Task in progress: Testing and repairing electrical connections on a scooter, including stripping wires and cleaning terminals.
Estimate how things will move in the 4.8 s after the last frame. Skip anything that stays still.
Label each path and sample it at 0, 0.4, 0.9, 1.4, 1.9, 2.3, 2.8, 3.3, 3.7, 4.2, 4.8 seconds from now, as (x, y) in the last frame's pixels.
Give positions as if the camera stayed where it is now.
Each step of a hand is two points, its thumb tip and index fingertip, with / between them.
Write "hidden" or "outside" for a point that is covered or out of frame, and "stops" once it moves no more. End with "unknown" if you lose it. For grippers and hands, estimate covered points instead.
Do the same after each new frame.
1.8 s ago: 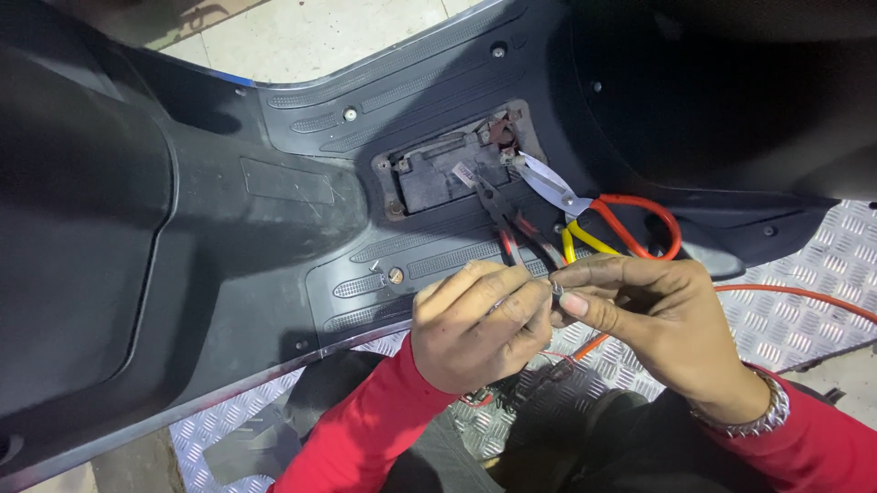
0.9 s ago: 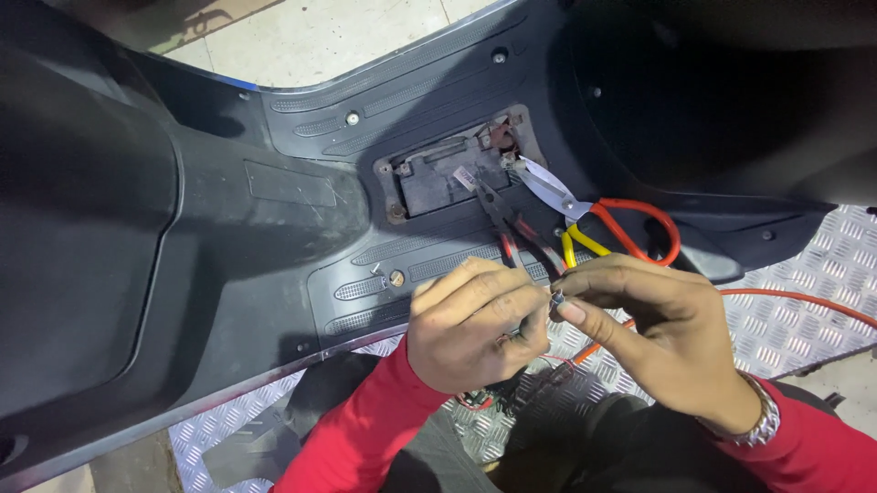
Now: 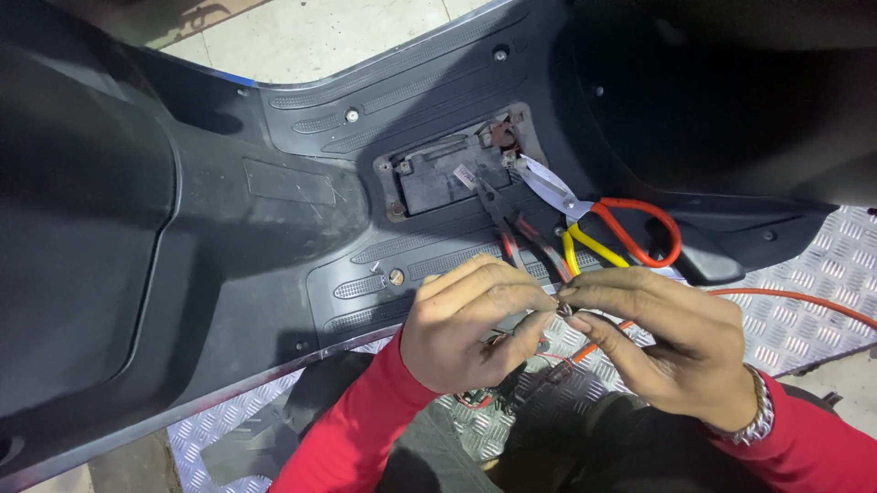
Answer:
small blue blade fuse: (565, 310) (563, 312) (563, 315) (560, 311) (561, 316) (559, 319) (548, 319) (554, 298) (547, 304) (549, 307) (555, 300)
left hand: (549, 309)/(548, 302) (554, 313)/(551, 303) (554, 313)/(550, 313) (554, 308)/(547, 305) (548, 314)/(549, 308) (543, 317)/(546, 312) (546, 327)/(543, 323) (536, 298)/(541, 308) (532, 297)/(534, 298) (539, 309)/(543, 305) (543, 296)/(544, 302)
right hand: (569, 323)/(571, 300) (565, 319)/(565, 296) (566, 328)/(565, 299) (566, 325)/(564, 299) (569, 329)/(563, 300) (570, 331)/(563, 302) (574, 337)/(555, 315) (565, 319)/(554, 292) (567, 324)/(554, 286) (561, 326)/(557, 303) (559, 317)/(554, 291)

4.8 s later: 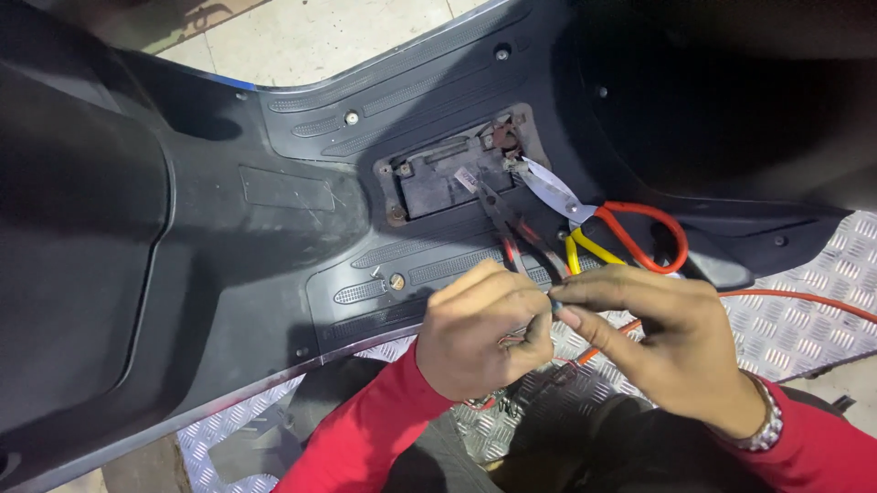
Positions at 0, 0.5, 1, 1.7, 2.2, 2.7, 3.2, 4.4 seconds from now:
small blue blade fuse: (555, 308) (555, 302) (549, 307) (551, 298) (552, 298) (556, 280) (560, 282) (550, 289)
left hand: (543, 303)/(543, 311) (549, 318)/(548, 308) (535, 301)/(541, 306) (536, 301)/(541, 309) (537, 297)/(540, 296) (548, 294)/(542, 279) (557, 300)/(557, 274) (544, 298)/(542, 283)
right hand: (559, 325)/(555, 298) (568, 316)/(552, 297) (560, 321)/(555, 303) (560, 312)/(555, 289) (557, 314)/(550, 294) (570, 300)/(569, 273) (573, 291)/(572, 249) (558, 303)/(592, 268)

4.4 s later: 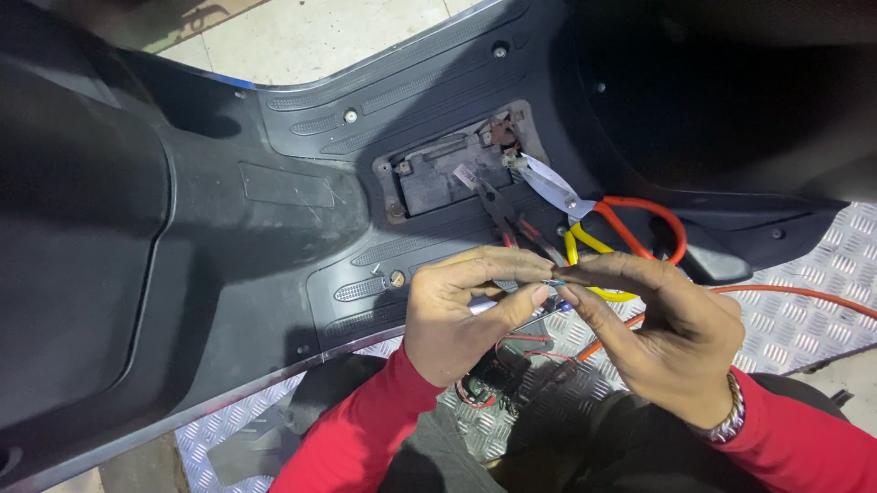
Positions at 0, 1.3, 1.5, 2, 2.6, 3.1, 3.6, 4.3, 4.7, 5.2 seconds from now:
small blue blade fuse: (554, 283) (550, 286) (550, 284) (578, 223) (503, 157) (510, 154) (514, 156) (513, 157) (515, 157) (510, 151)
white wired fuse holder: (511, 159) (511, 159) (511, 159) (511, 159) (493, 156) (492, 145) stops
left hand: (547, 292)/(545, 278) (542, 293)/(542, 288) (542, 293)/(543, 286) (484, 195)/(480, 161) (509, 169)/(511, 143) (510, 160)/(511, 137) (510, 157)/(511, 138) (508, 160)/(512, 143) (511, 163)/(513, 143) (504, 156)/(511, 144)
right hand: (561, 298)/(595, 262) (558, 300)/(573, 258) (557, 295)/(562, 295) (584, 226)/(590, 217) (515, 158)/(510, 145) (526, 155)/(522, 148) (528, 158)/(524, 152) (524, 162)/(520, 155) (524, 161)/(523, 153) (515, 146)/(515, 143)

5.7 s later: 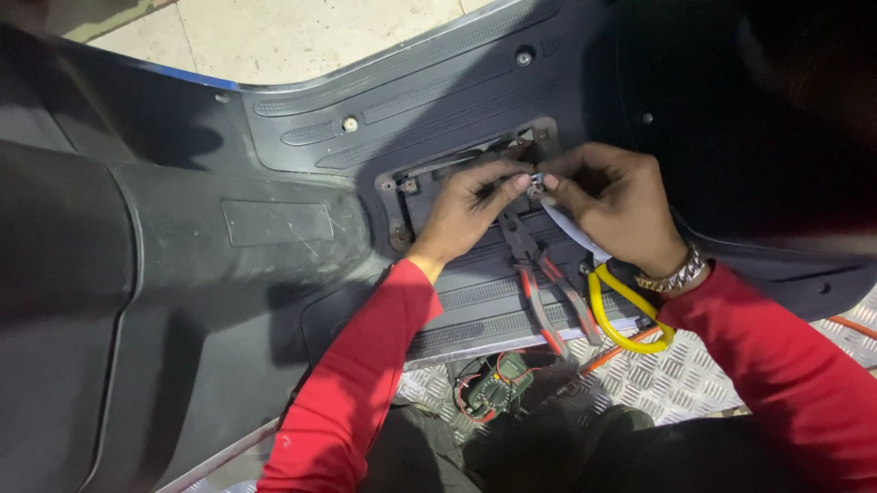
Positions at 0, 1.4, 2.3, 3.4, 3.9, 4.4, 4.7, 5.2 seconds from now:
left hand: (525, 174)/(536, 167) (535, 192)/(536, 168) (536, 195)/(537, 174) (492, 189)/(488, 185) (181, 350)/(253, 268) unknown
right hand: (546, 175)/(543, 176) (547, 196)/(547, 188) (545, 193)/(549, 196) (602, 280)/(591, 247) unknown

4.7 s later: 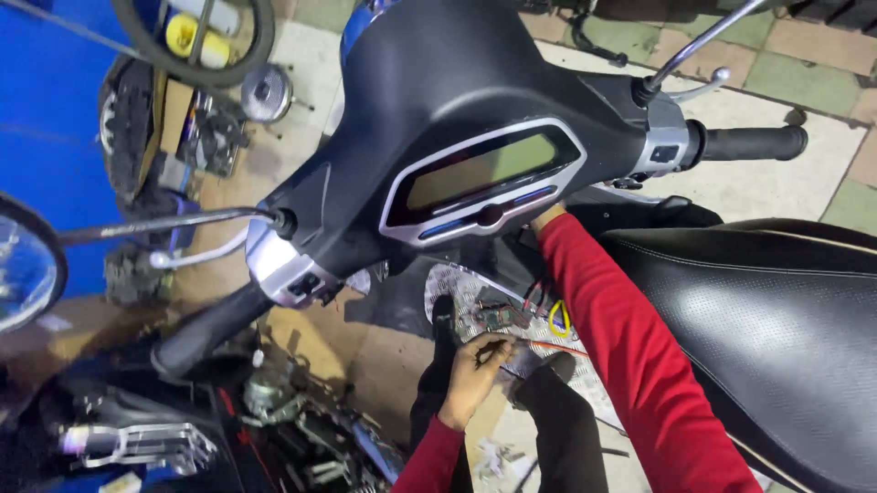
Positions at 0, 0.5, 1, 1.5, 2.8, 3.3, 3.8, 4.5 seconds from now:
small blue blade fuse: hidden hidden hidden hidden hidden (539, 291) (527, 296) (518, 276)
left hand: (510, 345)/(514, 340) (520, 357)/(523, 351) (518, 325)/(517, 326) (562, 265)/(549, 270) (564, 259)/(562, 256) (536, 296)/(542, 297) (525, 300)/(526, 303) (516, 271)/(512, 271)
right hand: (504, 181)/(507, 169) (494, 194)/(499, 185) (545, 304)/(543, 312) (558, 289)/(561, 306) (573, 251)/(579, 249) (567, 258)/(575, 254) (563, 266)/(573, 258) (562, 267)/(573, 258)

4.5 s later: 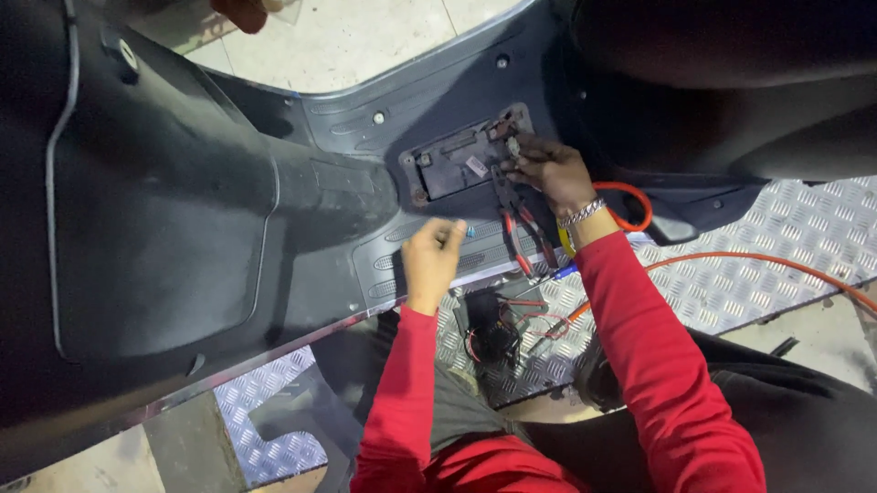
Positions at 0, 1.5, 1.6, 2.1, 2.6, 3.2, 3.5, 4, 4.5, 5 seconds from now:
scissors with red and yellow handles: (582, 208) (582, 208) (582, 208) (582, 208) (582, 208) (582, 208) (572, 195) (563, 211) (549, 203) (546, 199)
white wired fuse holder: (513, 147) (500, 136) (496, 135) (494, 136) (502, 136) (518, 146) (515, 149) (516, 146) stops
left hand: (458, 223)/(455, 231) (496, 129)/(495, 128) (493, 130)/(493, 129) (491, 129)/(492, 131) (508, 138)/(501, 128) (516, 149)/(517, 131) (514, 151)/(514, 131) (518, 148)/(516, 134) (517, 154)/(518, 136) (518, 156)/(519, 138)
right hand: (515, 161)/(516, 138) (528, 210)/(535, 205) (525, 210)/(533, 202) (525, 211)/(531, 198) (536, 189)/(542, 179) (528, 155)/(531, 143) (580, 232)/(593, 216) (561, 241)/(590, 216) (544, 236)/(577, 231) (542, 228)/(575, 223)

